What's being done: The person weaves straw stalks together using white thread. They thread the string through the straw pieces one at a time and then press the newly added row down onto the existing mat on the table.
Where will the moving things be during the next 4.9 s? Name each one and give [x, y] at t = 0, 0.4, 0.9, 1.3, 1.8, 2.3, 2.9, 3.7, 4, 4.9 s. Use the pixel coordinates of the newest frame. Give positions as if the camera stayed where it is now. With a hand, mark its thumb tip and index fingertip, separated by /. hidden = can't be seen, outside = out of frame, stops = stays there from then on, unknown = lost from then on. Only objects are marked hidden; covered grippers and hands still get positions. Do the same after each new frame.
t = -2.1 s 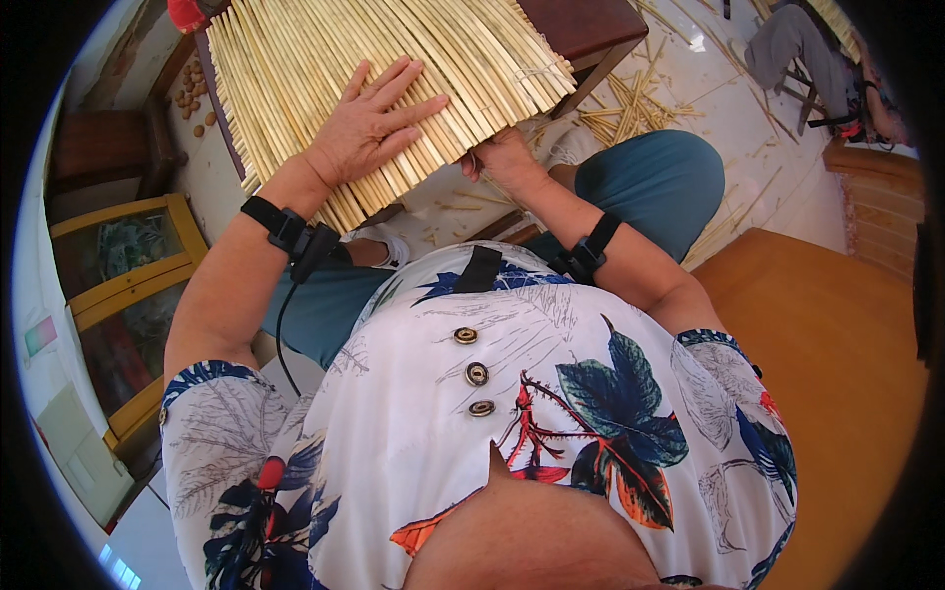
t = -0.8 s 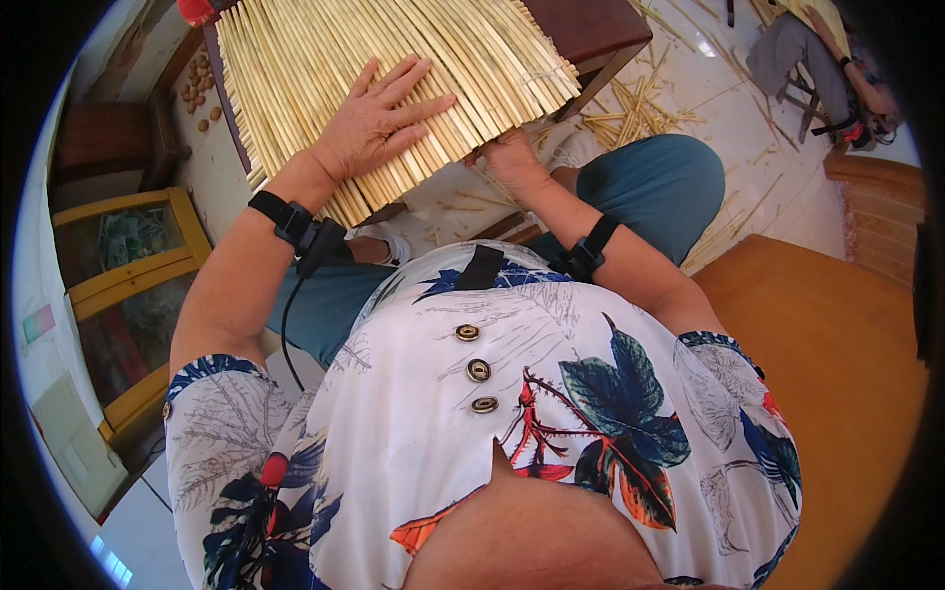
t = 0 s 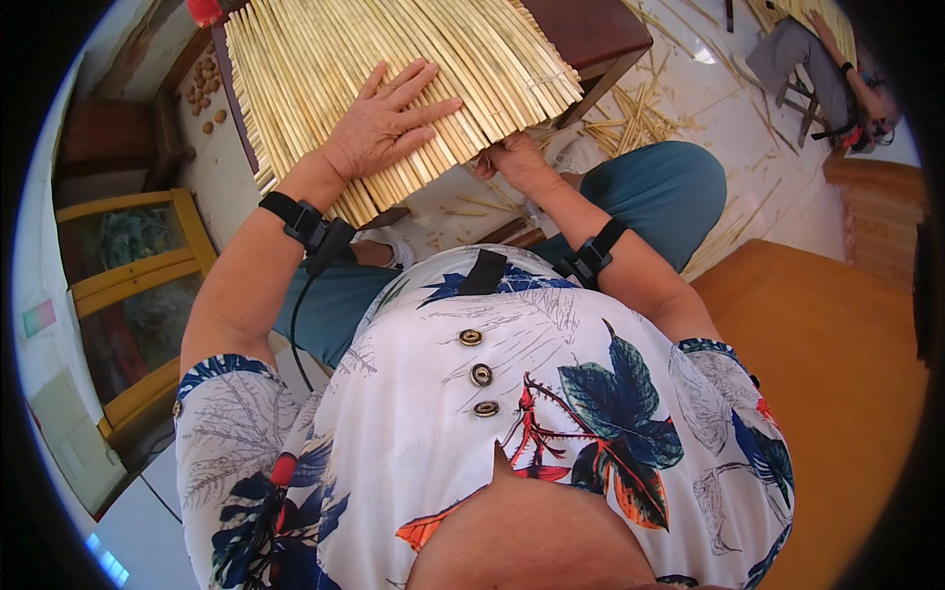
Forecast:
right hand: [480, 143]/[469, 143] [478, 146]/[471, 150] [478, 149]/[476, 153] [480, 146]/[477, 152] [478, 144]/[474, 151] [477, 144]/[471, 148] [471, 141]/[464, 147] [467, 141]/[459, 144] [465, 135]/[456, 129] [472, 137]/[460, 134]

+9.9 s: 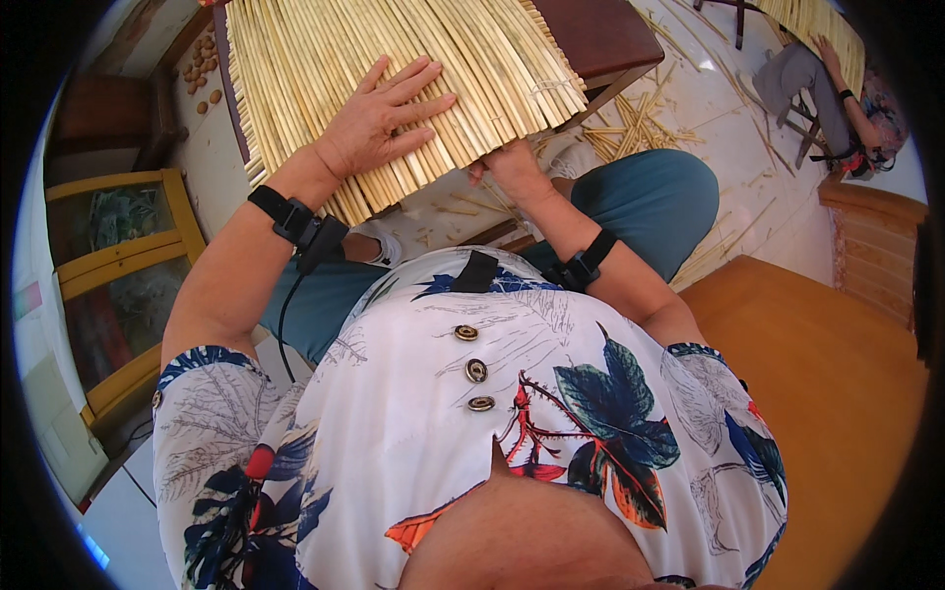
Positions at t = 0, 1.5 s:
woven straw mat: [396, 68] [372, 65]
left hand: [421, 127]/[452, 98] [439, 117]/[465, 90]
right hand: [471, 140]/[461, 134] [521, 109]/[521, 84]

